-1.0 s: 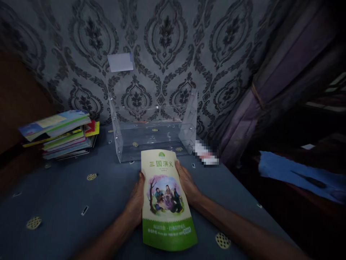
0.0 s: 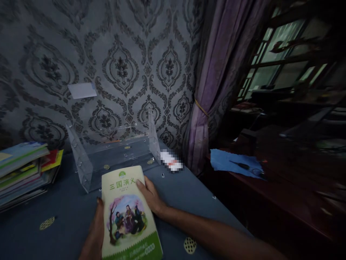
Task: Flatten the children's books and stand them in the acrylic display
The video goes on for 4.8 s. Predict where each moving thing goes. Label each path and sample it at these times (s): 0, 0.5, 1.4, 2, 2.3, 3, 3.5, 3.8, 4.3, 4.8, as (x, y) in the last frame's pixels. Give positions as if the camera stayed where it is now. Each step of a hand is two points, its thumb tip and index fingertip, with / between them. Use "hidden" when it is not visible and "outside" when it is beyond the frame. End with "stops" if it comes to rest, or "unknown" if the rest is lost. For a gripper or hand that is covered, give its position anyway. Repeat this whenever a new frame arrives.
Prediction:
cream and green Three Kingdoms book: (128, 215) (127, 211) (124, 181) (123, 184) (123, 184) (121, 185) (123, 184) (124, 194) (126, 190) (125, 191)
left hand: (104, 190)/(122, 185) (113, 194)/(115, 187) (98, 180)/(108, 182) (98, 180)/(110, 181) (106, 185)/(112, 184) (115, 198)/(113, 196) (107, 180)/(110, 181) (103, 174)/(112, 176) (113, 178)/(113, 174) (116, 183)/(113, 174)
right hand: (137, 180)/(132, 179) (136, 187)/(133, 185) (138, 179)/(134, 175) (139, 180)/(134, 176) (140, 179)/(134, 177) (141, 179)/(136, 178) (140, 181)/(139, 185) (140, 191)/(134, 190) (140, 185)/(133, 186) (139, 182)/(133, 183)

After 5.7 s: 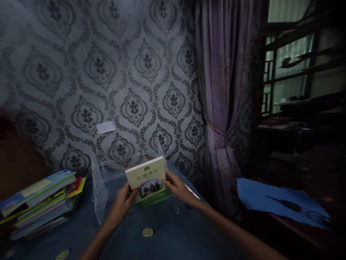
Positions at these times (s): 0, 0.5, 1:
cream and green Three Kingdoms book: (149, 184) (148, 158) (140, 123)
left hand: (140, 190)/(139, 182) (136, 163)/(137, 157) (127, 128)/(129, 122)
right hand: (161, 181)/(156, 175) (161, 155)/(157, 151) (151, 122)/(149, 117)

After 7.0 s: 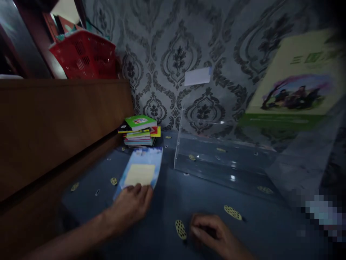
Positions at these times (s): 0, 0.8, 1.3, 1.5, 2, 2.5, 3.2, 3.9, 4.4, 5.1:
blue Andersen fairy tales book: (141, 172) (157, 219) (224, 249) (223, 245) (220, 247) (220, 249) (220, 249) (220, 250) (219, 247) (223, 249)
left hand: (141, 197)/(149, 193) (147, 204)/(150, 186) (203, 200)/(202, 197) (197, 193)/(202, 191) (194, 195)/(198, 193) (217, 203)/(232, 202) (226, 206)/(245, 210) (238, 227)/(260, 238) (212, 200)/(220, 198) (210, 200)/(218, 198)

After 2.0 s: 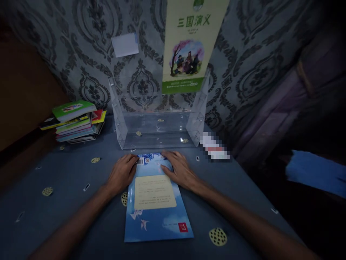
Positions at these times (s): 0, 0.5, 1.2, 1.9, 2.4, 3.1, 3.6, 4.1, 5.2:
blue Andersen fairy tales book: (155, 192) (155, 194) (155, 193) (154, 194) (154, 193) (154, 193) (153, 194) (152, 208) (137, 247)
left hand: (136, 164)/(140, 161) (152, 162)/(162, 158) (159, 162)/(170, 159) (164, 173)/(176, 173) (149, 162)/(155, 158) (148, 162)/(154, 158) (146, 162)/(153, 158) (143, 195)/(148, 178) (120, 241)/(130, 205)
right hand: (163, 165)/(160, 154) (171, 160)/(166, 148) (175, 159)/(168, 148) (172, 162)/(164, 154) (172, 162)/(165, 154) (181, 211)/(170, 200) (184, 244)/(172, 222) outside/(173, 242) outside

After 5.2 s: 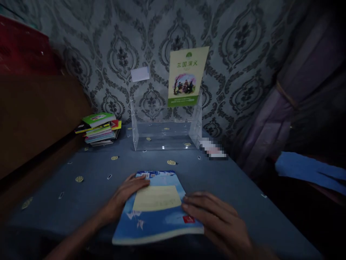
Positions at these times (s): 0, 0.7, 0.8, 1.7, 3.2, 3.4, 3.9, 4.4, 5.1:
blue Andersen fairy tales book: (157, 201) (158, 151) (159, 153) (161, 178) (155, 182) (153, 181) stops
left hand: (142, 205)/(148, 182) (149, 150)/(143, 143) (149, 151)/(144, 144) (146, 166)/(143, 166) (177, 169)/(173, 161) (174, 169)/(172, 161) (173, 166)/(171, 165) (173, 165)/(171, 165) (153, 221)/(165, 184)
right hand: (196, 217)/(182, 207) (171, 156)/(170, 155) (173, 157)/(171, 155) (170, 175)/(174, 175) (180, 163)/(176, 162) (180, 159)/(174, 156) (183, 161)/(173, 157) (184, 161)/(173, 156) (171, 162)/(165, 159)

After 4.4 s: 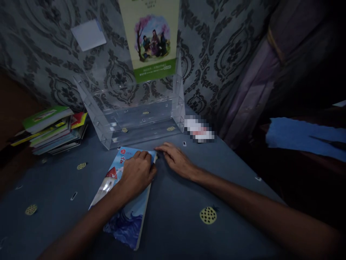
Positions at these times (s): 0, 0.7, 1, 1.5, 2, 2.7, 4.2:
blue Andersen fairy tales book: (125, 191) (125, 192) (123, 184) (120, 178) (118, 178) (117, 181) (120, 184)
left hand: (152, 163)/(150, 162) (129, 251)/(141, 196) (131, 232)/(139, 186) (128, 218)/(135, 194) (125, 215)/(134, 195) (129, 220)/(134, 196) (102, 165)/(104, 155)
right hand: (165, 154)/(151, 151) (149, 159)/(142, 156) (143, 154)/(136, 150) (144, 162)/(134, 159) (148, 187)/(135, 186) (144, 217)/(139, 221) (137, 171)/(137, 157)

